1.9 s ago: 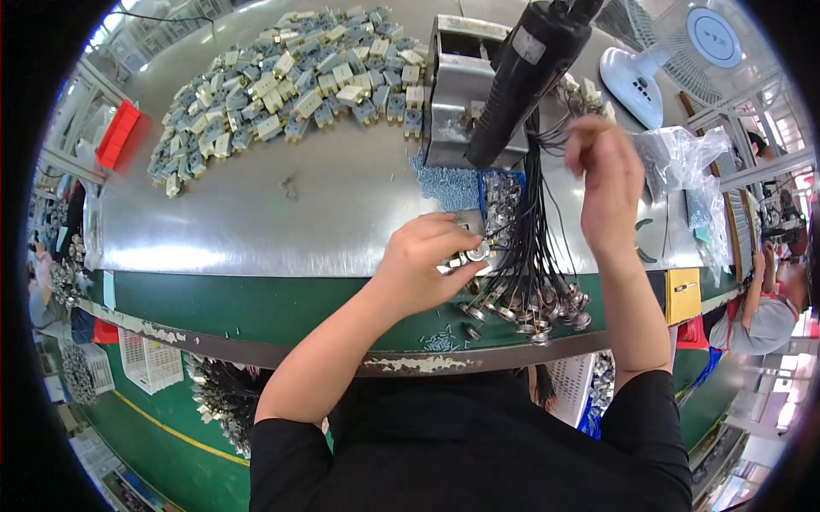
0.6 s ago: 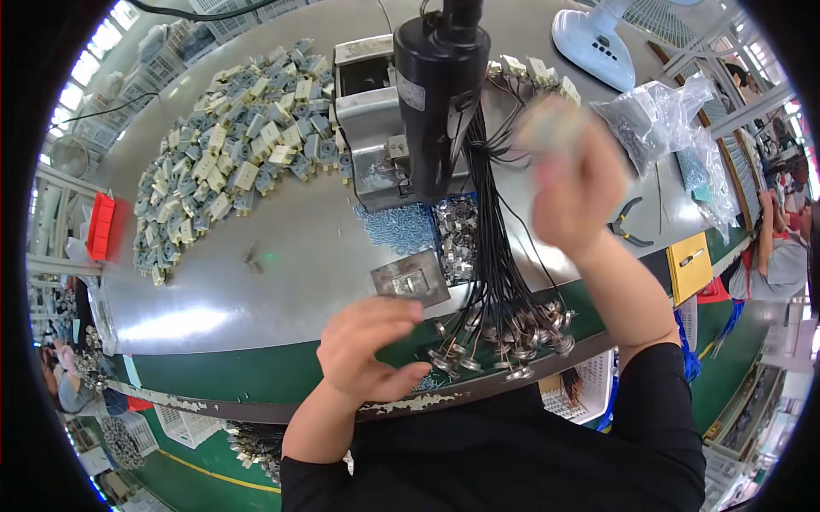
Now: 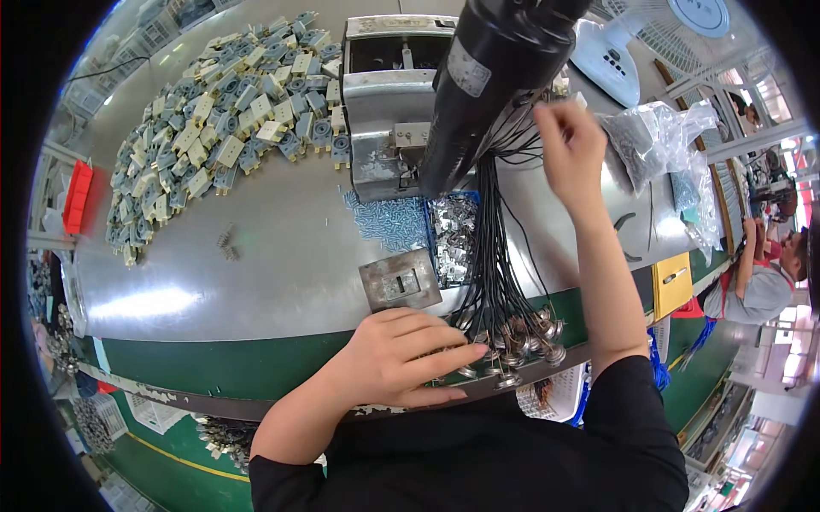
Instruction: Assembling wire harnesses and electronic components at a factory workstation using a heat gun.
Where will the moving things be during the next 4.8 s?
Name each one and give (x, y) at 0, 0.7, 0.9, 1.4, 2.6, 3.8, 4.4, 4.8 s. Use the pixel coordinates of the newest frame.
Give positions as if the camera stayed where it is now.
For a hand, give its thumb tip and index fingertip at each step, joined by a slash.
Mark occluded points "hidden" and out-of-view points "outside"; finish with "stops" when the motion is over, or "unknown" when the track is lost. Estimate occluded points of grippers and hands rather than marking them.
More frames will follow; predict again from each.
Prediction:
metal disc capsule with black lead: hidden (617, 298) (638, 276) (399, 303) (361, 296) (441, 326) (464, 320) (437, 306)
left hand: (461, 383)/(471, 353) (460, 367)/(459, 352) (449, 362)/(451, 341) (417, 368)/(386, 246) (372, 316)/(376, 296) (456, 340)/(454, 313) (465, 331)/(473, 314) (398, 302)/(446, 288)
right hand: (529, 116)/(536, 118) (534, 162)/(521, 170) (587, 159)/(548, 157) (400, 268)/(393, 255) (432, 288)/(422, 275) (448, 339)/(486, 291) (456, 302)/(481, 279) (453, 283)/(434, 272)

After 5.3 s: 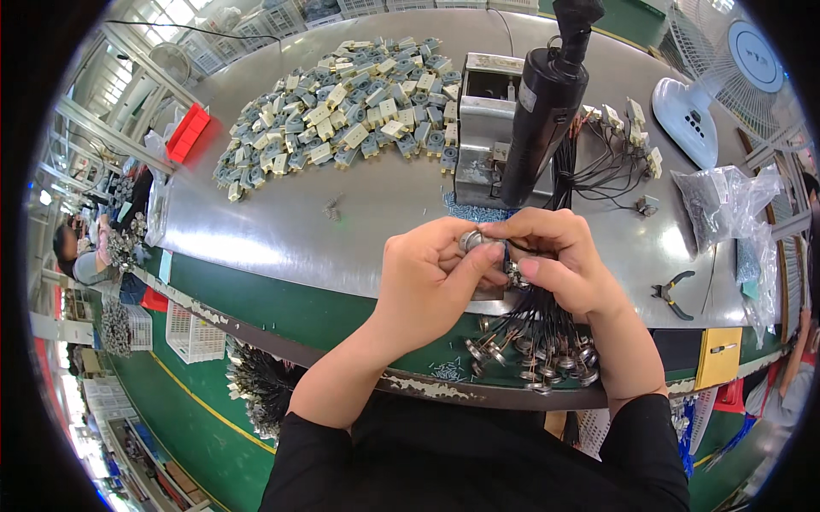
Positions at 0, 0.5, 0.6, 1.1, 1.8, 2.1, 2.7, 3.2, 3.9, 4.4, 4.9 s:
metal disc capsule with black lead: (477, 244) (481, 255) (480, 253) (471, 245) (463, 237) (475, 258) (465, 236) (538, 289) (479, 292) (473, 276) (503, 250)
grey and cream thermostat body: hidden hidden hidden hidden hidden hidden hidden (340, 152) (338, 150) (400, 288) (426, 270)
left hand: (492, 247)/(495, 233) (485, 248)/(496, 263) (484, 252)/(496, 278) (481, 248)/(485, 266) (465, 233)/(479, 248) (488, 255)/(490, 269) (470, 227)/(481, 243) (360, 160)/(349, 149) (337, 159)/(334, 146) (405, 307)/(385, 245) (432, 294)/(425, 253)
right hand: (519, 271)/(486, 236) (515, 253)/(481, 233) (513, 259)/(478, 241) (500, 249)/(476, 224) (497, 242)/(467, 212) (503, 257)/(466, 236) (494, 243)/(474, 218) (538, 276)/(532, 253) (528, 267)/(531, 261) (528, 262)/(526, 250) (529, 254)/(522, 240)

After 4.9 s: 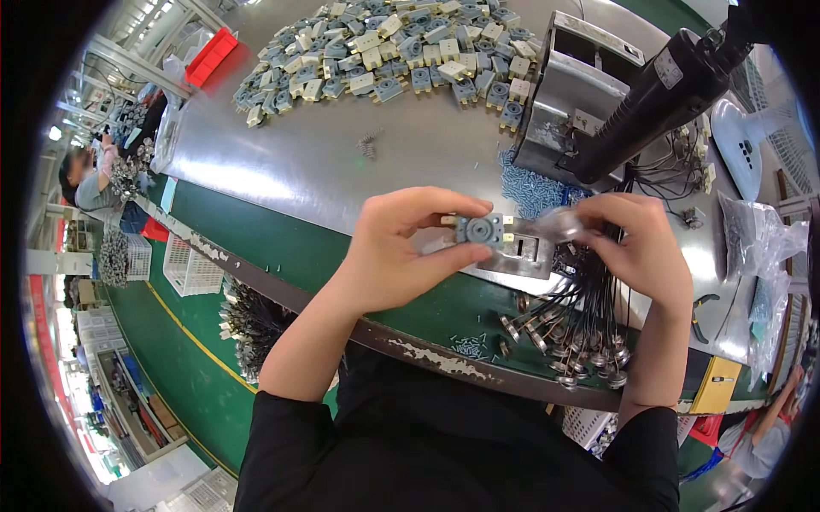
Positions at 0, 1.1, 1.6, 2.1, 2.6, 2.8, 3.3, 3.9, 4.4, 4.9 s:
metal disc capsule with black lead: (559, 225) (584, 259) (582, 261) (580, 249) (569, 224) (549, 231) (525, 225) (521, 247) stops
grey and cream thermostat body: (479, 230) (517, 242) (517, 242) (517, 242) (517, 242) (517, 242) (517, 242) (511, 247) stops
small metal spring: hidden hidden hidden (508, 209) (517, 245) hidden hidden hidden hidden hidden
left hand: (478, 260)/(481, 211) (403, 133)/(407, 116) (470, 109)/(470, 102) (500, 225)/(504, 198) (519, 264)/(517, 244) (521, 265)/(526, 233) (526, 250)/(529, 208) (518, 265)/(524, 236) stops
right hand: (585, 236)/(582, 219) (599, 260)/(584, 244) (601, 261)/(585, 243) (604, 259)/(590, 245) (586, 248)/(583, 223) (575, 246)/(570, 223) (556, 237)/(552, 221) (554, 255)/(547, 244) (561, 255)/(550, 246) (565, 240)/(555, 233)

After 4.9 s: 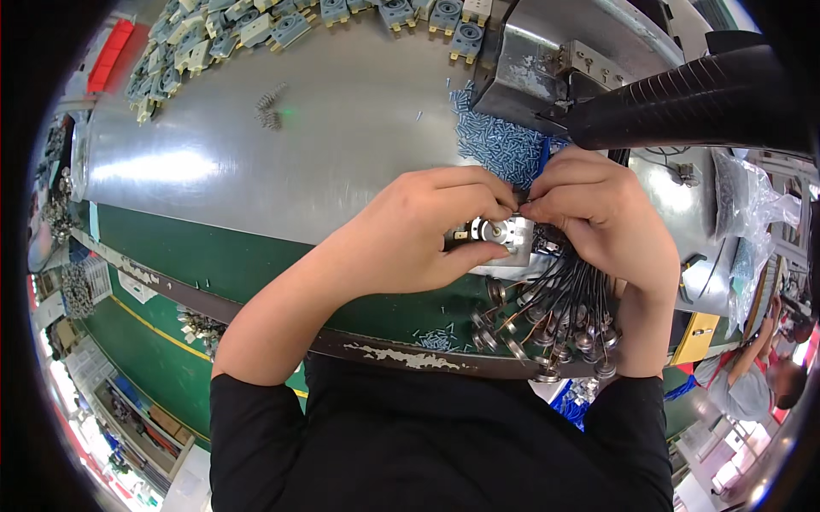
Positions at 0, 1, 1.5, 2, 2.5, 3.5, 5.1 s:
black electric screwdriver: (694, 105) (694, 105) (694, 105) (694, 105) (716, 104) (749, 67) (638, 294)
left hand: (488, 253)/(494, 222) (494, 249)/(496, 217) (494, 250)/(492, 217) (493, 250)/(509, 212) (489, 250)/(503, 222) (500, 250)/(508, 222) (499, 244)/(510, 214)
right hand: (549, 214)/(536, 208) (535, 232)/(529, 225) (530, 225)/(518, 203) (525, 220)/(518, 184) (803, 168)/(712, 12) unknown

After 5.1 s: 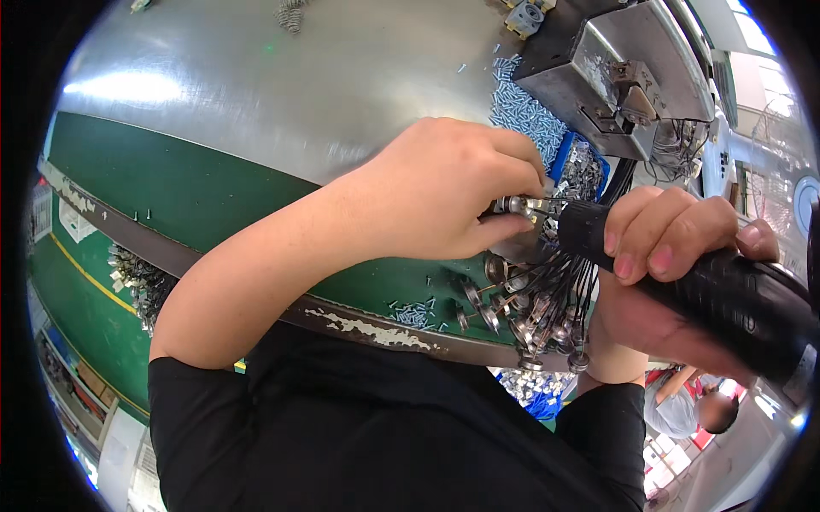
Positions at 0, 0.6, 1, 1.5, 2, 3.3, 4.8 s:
black electric screwdriver: (698, 284) (769, 170) (766, 149) (773, 156) (730, 223) (681, 248) (741, 139)
metal disc capsule with black lead: (519, 205) (507, 207) (510, 210) (506, 209) (527, 203) (513, 199) (528, 241)
grey and cream thermostat body: (505, 207) (493, 206) (497, 209) (492, 209) (510, 204) (500, 203) (512, 240)
left hand: (509, 221)/(531, 193) (501, 227)/(528, 199) (501, 227)/(529, 199) (503, 230)/(527, 198) (517, 225)/(524, 193) (516, 221)/(522, 191) (525, 258)/(537, 235)

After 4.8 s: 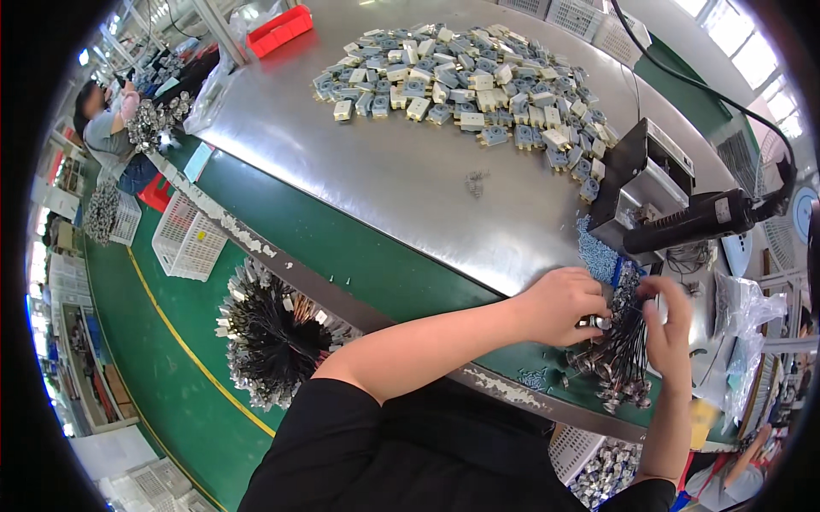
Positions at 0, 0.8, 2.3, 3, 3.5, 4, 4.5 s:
metal disc capsule with black lead: (598, 321) (605, 298) hidden hidden hidden hidden hidden
grey and cream thermostat body: (589, 323) (599, 299) hidden hidden hidden hidden hidden
left hand: (597, 332)/(603, 316) (602, 311)/(602, 283) (583, 388)/(605, 362) (578, 399)/(606, 383) (578, 400)/(606, 386) (602, 395)/(630, 362) (647, 320)/(644, 306)
right hand: (647, 307)/(646, 281) (605, 312)/(610, 289) (651, 283)/(652, 275) (648, 290)/(657, 304) (644, 292)/(651, 297) (674, 282)/(668, 291) (674, 286)/(667, 297)

